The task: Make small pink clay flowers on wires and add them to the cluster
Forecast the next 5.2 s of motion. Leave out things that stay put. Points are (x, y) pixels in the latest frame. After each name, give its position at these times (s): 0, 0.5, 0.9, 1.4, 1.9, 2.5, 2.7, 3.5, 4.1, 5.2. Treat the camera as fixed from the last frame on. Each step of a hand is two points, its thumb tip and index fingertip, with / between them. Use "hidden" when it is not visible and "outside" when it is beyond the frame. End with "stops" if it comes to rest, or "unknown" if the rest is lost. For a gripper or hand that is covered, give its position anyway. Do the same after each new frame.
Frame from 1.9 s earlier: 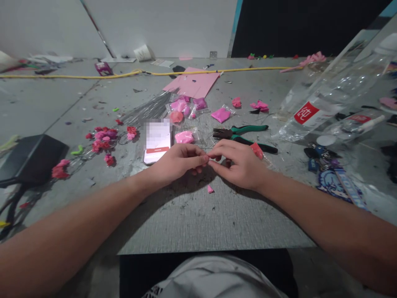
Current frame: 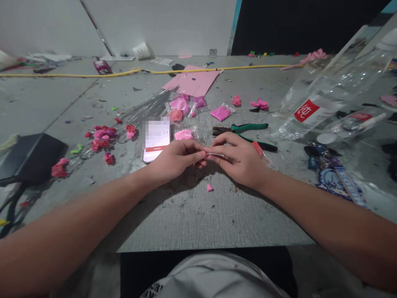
tiny pink clay petal: (207, 154) (208, 154) (209, 152) (207, 153) (209, 155) hidden hidden hidden hidden (205, 162)
left hand: (209, 155)/(209, 156) (211, 156)/(211, 161) (210, 155)/(209, 158) (209, 155)/(208, 156) (211, 160)/(211, 162) (210, 161)/(204, 165) (204, 160)/(211, 159) (201, 158)/(209, 155) (205, 155)/(207, 158) (209, 166)/(201, 172)
right hand: (211, 156)/(201, 154) (213, 157)/(206, 159) (215, 144)/(216, 150) (210, 154)/(207, 155) (222, 139)/(226, 152) (210, 148)/(213, 155) (215, 144)/(211, 143) (216, 143)/(217, 140) (216, 140)/(216, 144) (208, 168)/(201, 162)

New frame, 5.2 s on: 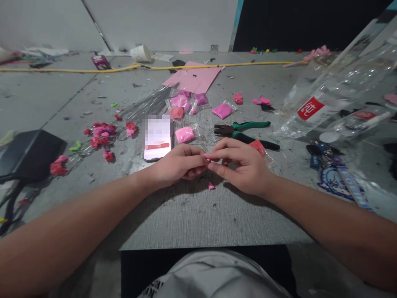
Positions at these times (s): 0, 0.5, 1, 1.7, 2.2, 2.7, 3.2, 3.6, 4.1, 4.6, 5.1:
small pink clay flower bud: (212, 186) (212, 186) (212, 186) (212, 186) (211, 158) (212, 160) (214, 162) (212, 164) (211, 164) (210, 159) (213, 162)
tiny pink clay petal: (207, 161) (207, 162) (218, 160) (229, 136) (236, 150) (222, 166) (230, 191) (230, 187) (234, 184) (231, 171) (221, 168)
left hand: (211, 164)/(203, 170) (212, 165)/(202, 172) (215, 165)/(206, 174) (211, 187)/(218, 191) (214, 166)/(214, 163) (215, 170)/(212, 163) (214, 171)/(215, 166) (212, 175)/(211, 166) (215, 175)/(212, 167) (212, 167)/(211, 164) (214, 166)/(221, 167)
right hand: (210, 166)/(203, 160) (209, 165)/(205, 164) (216, 162)/(213, 160) (228, 133)/(226, 156) (235, 153)/(222, 163) (222, 171)/(214, 172) (227, 195)/(215, 183) (226, 190)/(215, 179) (231, 187)/(216, 178) (229, 171)/(221, 173) (222, 172)/(222, 177)

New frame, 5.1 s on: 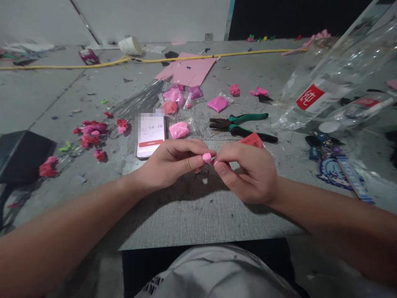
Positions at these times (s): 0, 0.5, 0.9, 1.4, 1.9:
small pink clay flower bud: (207, 157) (209, 161) (208, 162) (208, 165) (208, 166)
left hand: (208, 162)/(215, 163) (210, 168)/(211, 165) (211, 174)/(213, 167) (210, 171)/(216, 170) (210, 179)/(212, 172)
right hand: (216, 167)/(217, 172) (212, 168)/(213, 172) (209, 169)/(215, 175) (209, 173)/(219, 178) (211, 175)/(218, 178)

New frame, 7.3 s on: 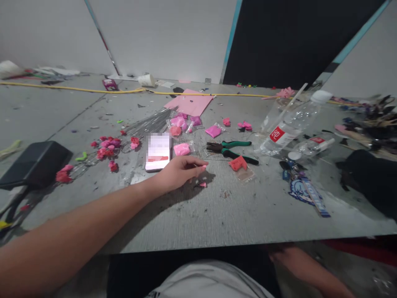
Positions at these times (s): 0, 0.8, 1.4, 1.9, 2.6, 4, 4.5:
left hand: (206, 169)/(207, 167) (204, 164)/(204, 163) (193, 160)/(188, 148) (207, 167)/(205, 169) (207, 169)/(203, 173) (201, 165)/(203, 165) (204, 167)/(202, 174)
right hand: (263, 252)/(267, 265) (204, 166)/(198, 160) (208, 165)/(206, 165) (207, 166)/(204, 166) (207, 169)/(204, 169) (207, 163)/(205, 166) (206, 168)/(205, 170)

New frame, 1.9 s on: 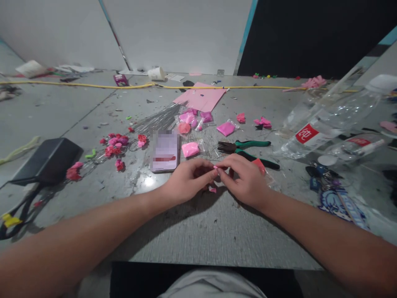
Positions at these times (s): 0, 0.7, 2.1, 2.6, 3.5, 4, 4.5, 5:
left hand: (218, 171)/(217, 173) (218, 174)/(214, 177) (212, 168)/(214, 168) (215, 171)/(213, 178) (213, 173)/(213, 177) (207, 172)/(208, 176) (207, 172)/(208, 173) (205, 167)/(207, 167)
right hand: (219, 171)/(216, 170) (219, 174)/(215, 174) (218, 167)/(216, 170) (217, 173)/(216, 175) (222, 166)/(218, 164) (221, 161)/(219, 161) (221, 161)/(223, 167) (218, 165)/(222, 166)

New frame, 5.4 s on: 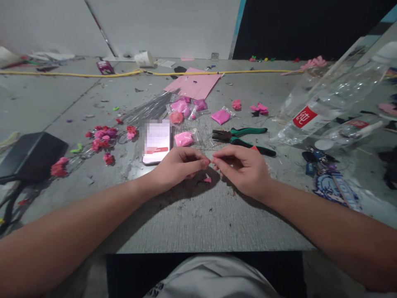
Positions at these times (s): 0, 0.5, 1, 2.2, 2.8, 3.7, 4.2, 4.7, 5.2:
small pink clay flower bud: (208, 180) (208, 180) (208, 180) (210, 175) (210, 166) (210, 172) (210, 175) (210, 178) (213, 177)
tiny pink clay petal: hidden (208, 170) (208, 169) (231, 143) (224, 166) (217, 174) hidden hidden hidden
left hand: (211, 163)/(208, 169) (211, 169)/(208, 175) (212, 173)/(207, 179) (212, 179)/(213, 178) (213, 170)/(214, 169) (215, 182)/(206, 176) (215, 186)/(202, 178) (216, 191)/(203, 183) (214, 184)/(210, 183)
right hand: (214, 162)/(211, 161) (210, 174)/(205, 172) (211, 172)/(207, 171) (232, 141)/(220, 158) (225, 167)/(223, 183) (218, 178)/(219, 188) (214, 181)/(216, 189) (214, 184)/(215, 191) (214, 185)/(217, 191)

